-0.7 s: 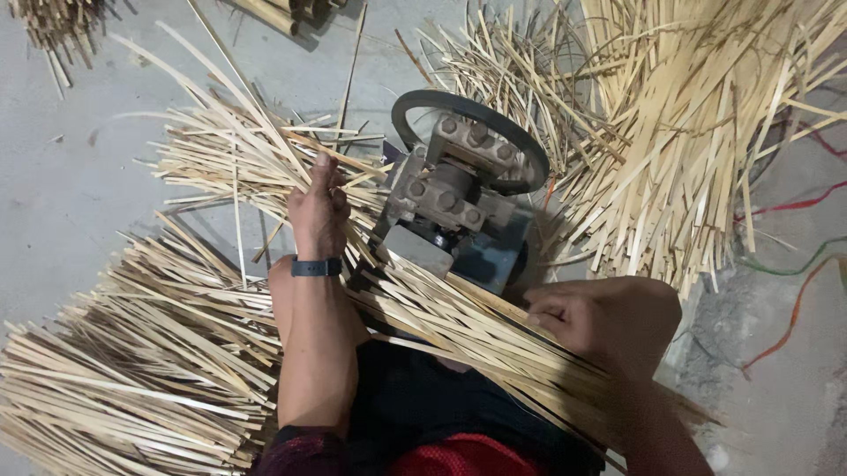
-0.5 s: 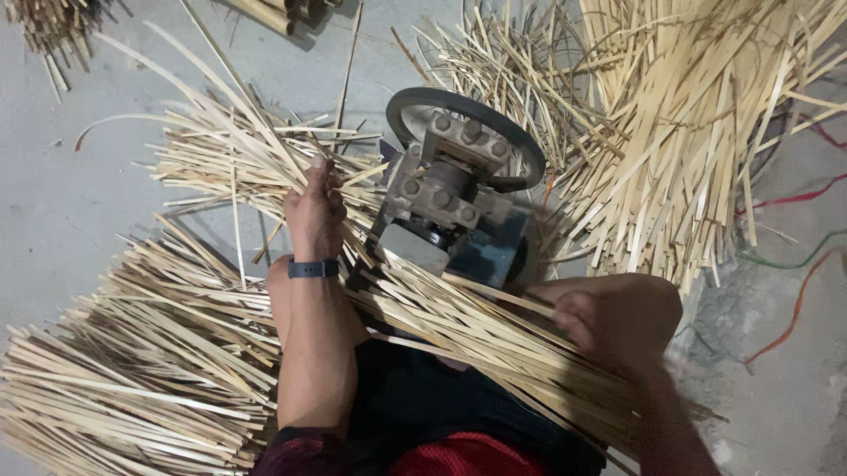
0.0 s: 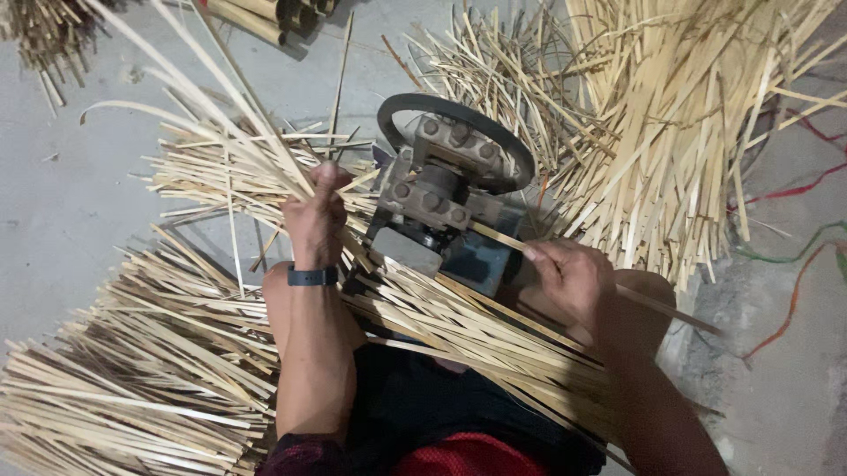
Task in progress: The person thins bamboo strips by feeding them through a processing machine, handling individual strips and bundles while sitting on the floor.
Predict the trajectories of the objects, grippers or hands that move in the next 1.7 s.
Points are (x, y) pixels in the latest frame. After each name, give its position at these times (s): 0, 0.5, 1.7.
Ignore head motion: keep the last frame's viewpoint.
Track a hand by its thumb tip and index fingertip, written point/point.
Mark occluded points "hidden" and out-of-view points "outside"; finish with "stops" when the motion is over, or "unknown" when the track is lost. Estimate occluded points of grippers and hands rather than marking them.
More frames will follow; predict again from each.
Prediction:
single bamboo strip: (588, 276) (248, 106) hidden
single bamboo strip: hidden (554, 338) (274, 121)
left hand: (330, 168)/(332, 170) (343, 145)/(353, 150) (338, 149)/(351, 144)
right hand: (531, 255)/(527, 247) (514, 324)/(516, 321) (514, 325)/(518, 326)

